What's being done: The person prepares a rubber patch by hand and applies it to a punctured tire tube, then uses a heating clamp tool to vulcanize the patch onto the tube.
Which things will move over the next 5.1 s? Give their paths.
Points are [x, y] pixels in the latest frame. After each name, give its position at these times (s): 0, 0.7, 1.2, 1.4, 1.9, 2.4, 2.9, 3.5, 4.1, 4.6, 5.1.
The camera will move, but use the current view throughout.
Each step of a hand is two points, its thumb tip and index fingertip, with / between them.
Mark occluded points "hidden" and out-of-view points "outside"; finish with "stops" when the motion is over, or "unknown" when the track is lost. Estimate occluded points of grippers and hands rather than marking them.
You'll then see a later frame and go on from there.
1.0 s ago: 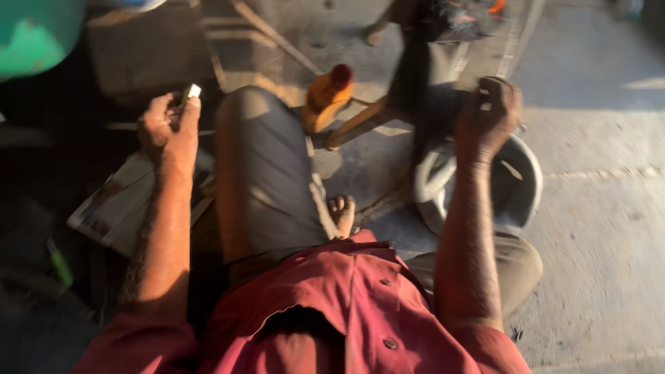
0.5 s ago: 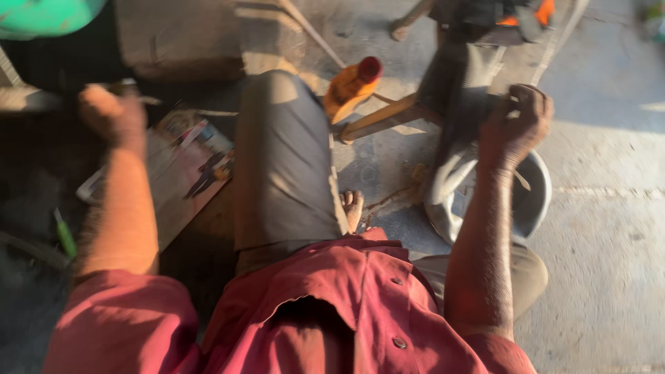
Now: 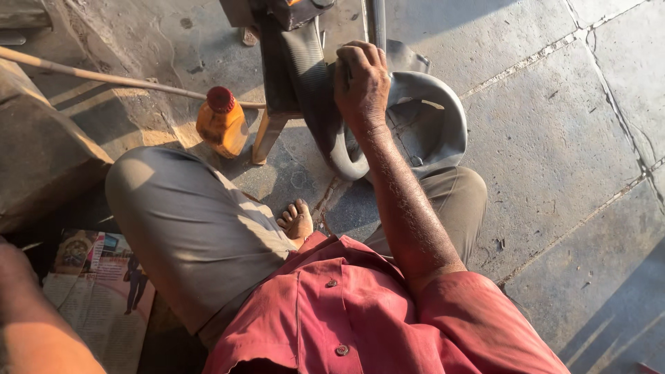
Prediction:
grey rubber inner tube: [319, 99] [319, 99] [319, 99] [319, 99] [315, 109] [307, 105] [303, 98] [303, 83] [304, 90] [303, 94] [313, 111]
right hand: [341, 59]/[341, 54] [343, 58]/[344, 52] [344, 57]/[347, 49] [344, 57]/[346, 48] [350, 124]/[350, 132] [333, 132]/[322, 130] [327, 129]/[324, 139] [326, 113]/[321, 116] [328, 108]/[319, 118] [324, 113]/[320, 128] [341, 149]/[319, 132]

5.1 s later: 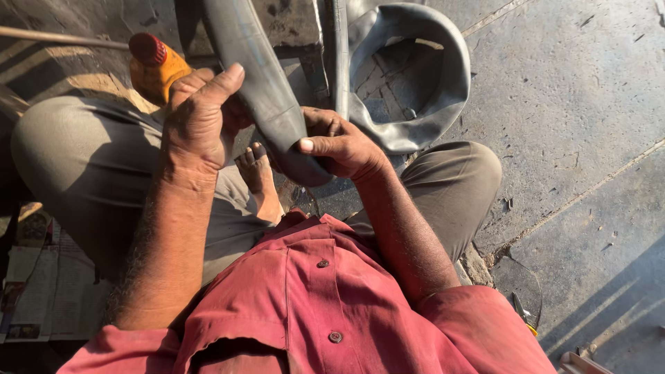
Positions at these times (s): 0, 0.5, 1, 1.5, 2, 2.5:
grey rubber inner tube: [266, 96] [281, 107] [282, 112] [279, 110] [303, 107] [303, 107]
left hand: [236, 72]/[224, 98] [257, 88]/[257, 106] [265, 100]/[267, 108] [248, 86]/[207, 91] [276, 107]/[295, 71] [274, 107]/[282, 68]
right hand: [302, 145]/[278, 120] [305, 136]/[290, 116] [304, 141]/[286, 116] [304, 156]/[293, 130] [337, 134]/[308, 113] [337, 149]/[337, 133]

